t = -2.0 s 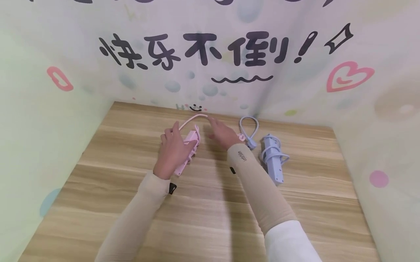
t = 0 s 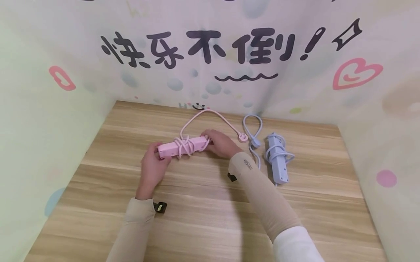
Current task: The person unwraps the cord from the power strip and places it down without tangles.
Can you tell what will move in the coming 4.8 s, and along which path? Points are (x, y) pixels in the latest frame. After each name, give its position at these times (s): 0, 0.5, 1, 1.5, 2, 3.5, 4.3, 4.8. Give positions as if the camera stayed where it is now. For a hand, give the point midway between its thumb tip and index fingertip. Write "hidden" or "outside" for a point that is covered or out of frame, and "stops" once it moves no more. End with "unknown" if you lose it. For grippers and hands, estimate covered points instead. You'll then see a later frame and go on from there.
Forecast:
pink power strip with cord: (184, 147) (193, 139) (205, 129) (211, 129) (212, 128) (196, 124) (194, 127) (195, 128)
left hand: (166, 150) (173, 137) (186, 129) (194, 129) (193, 128) (178, 124) (176, 127) (177, 128)
right hand: (201, 143) (213, 134) (228, 127) (236, 124) (225, 141) (206, 162) (213, 155) (226, 137)

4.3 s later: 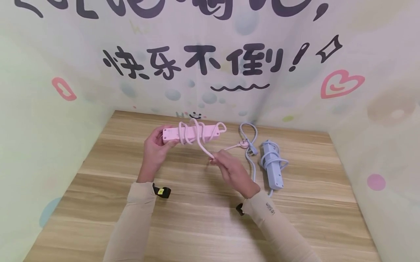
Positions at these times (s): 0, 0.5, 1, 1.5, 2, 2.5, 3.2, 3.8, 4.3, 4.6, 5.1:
pink power strip with cord: (191, 133) (192, 135) (195, 139) (197, 141) (199, 144) (198, 141) (195, 139) (194, 141) (196, 144) stops
left hand: (174, 134) (175, 135) (178, 138) (179, 139) (182, 140) (182, 138) (178, 137) (177, 138) (180, 140) stops
right hand: (210, 161) (222, 142) (225, 120) (239, 104) (251, 113) (252, 135) (247, 159) (252, 148) (251, 125) (249, 116) (255, 111)

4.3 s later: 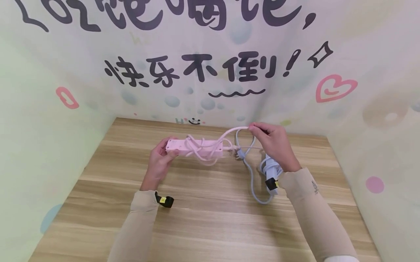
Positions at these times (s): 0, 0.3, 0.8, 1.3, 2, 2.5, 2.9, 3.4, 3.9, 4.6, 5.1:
pink power strip with cord: (194, 148) (199, 149) (197, 147) (186, 144) (186, 143) (189, 145) stops
left hand: (178, 145) (182, 145) (180, 144) (168, 141) (168, 141) (172, 142) stops
right hand: (247, 128) (245, 120) (252, 115) (276, 121) (301, 135) (294, 151) (293, 145) (262, 133) (232, 143) (229, 152) (230, 148)

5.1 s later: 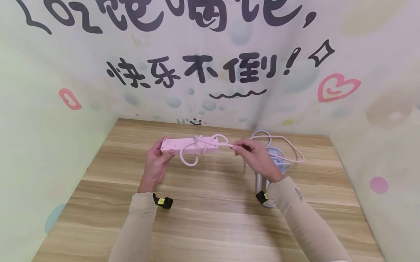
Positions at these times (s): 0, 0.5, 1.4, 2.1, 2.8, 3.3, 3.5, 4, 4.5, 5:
right hand: (232, 148) (235, 130) (235, 144) (230, 170) (241, 163) (248, 124) (251, 114) (254, 122) (252, 144) (241, 159)

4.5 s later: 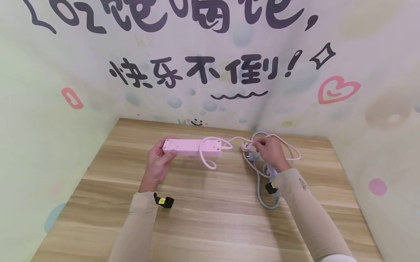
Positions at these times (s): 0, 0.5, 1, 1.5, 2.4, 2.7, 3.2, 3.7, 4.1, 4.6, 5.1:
pink power strip with cord: (192, 147) (192, 146) (192, 146) (191, 145) (190, 143) (190, 145) (186, 148) (175, 150) (171, 152) (171, 154) (172, 158)
left hand: (176, 144) (175, 143) (176, 143) (175, 143) (173, 142) (173, 143) (170, 146) (160, 149) (157, 152) (158, 156) (160, 164)
right hand: (253, 144) (242, 160) (240, 154) (234, 162) (242, 152) (251, 131) (269, 121) (281, 129) (273, 135) (260, 144) (249, 148)

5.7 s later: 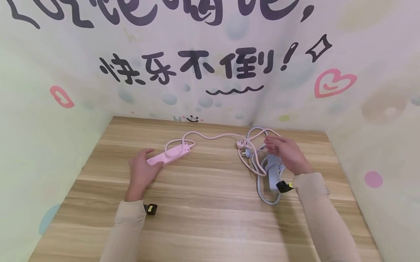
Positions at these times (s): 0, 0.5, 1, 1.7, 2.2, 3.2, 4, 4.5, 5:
blue power strip with cord: (274, 169) (274, 169) (274, 167) (275, 168) (274, 172) (251, 178) (249, 167) (241, 158) (235, 153)
left hand: (157, 156) (213, 161) (267, 184) (271, 186) (264, 189) (233, 178) (230, 166) (219, 155) (213, 151)
right hand: (267, 138) (283, 150) (279, 152) (275, 145) (278, 152) (270, 174) (268, 165) (266, 152) (240, 170)

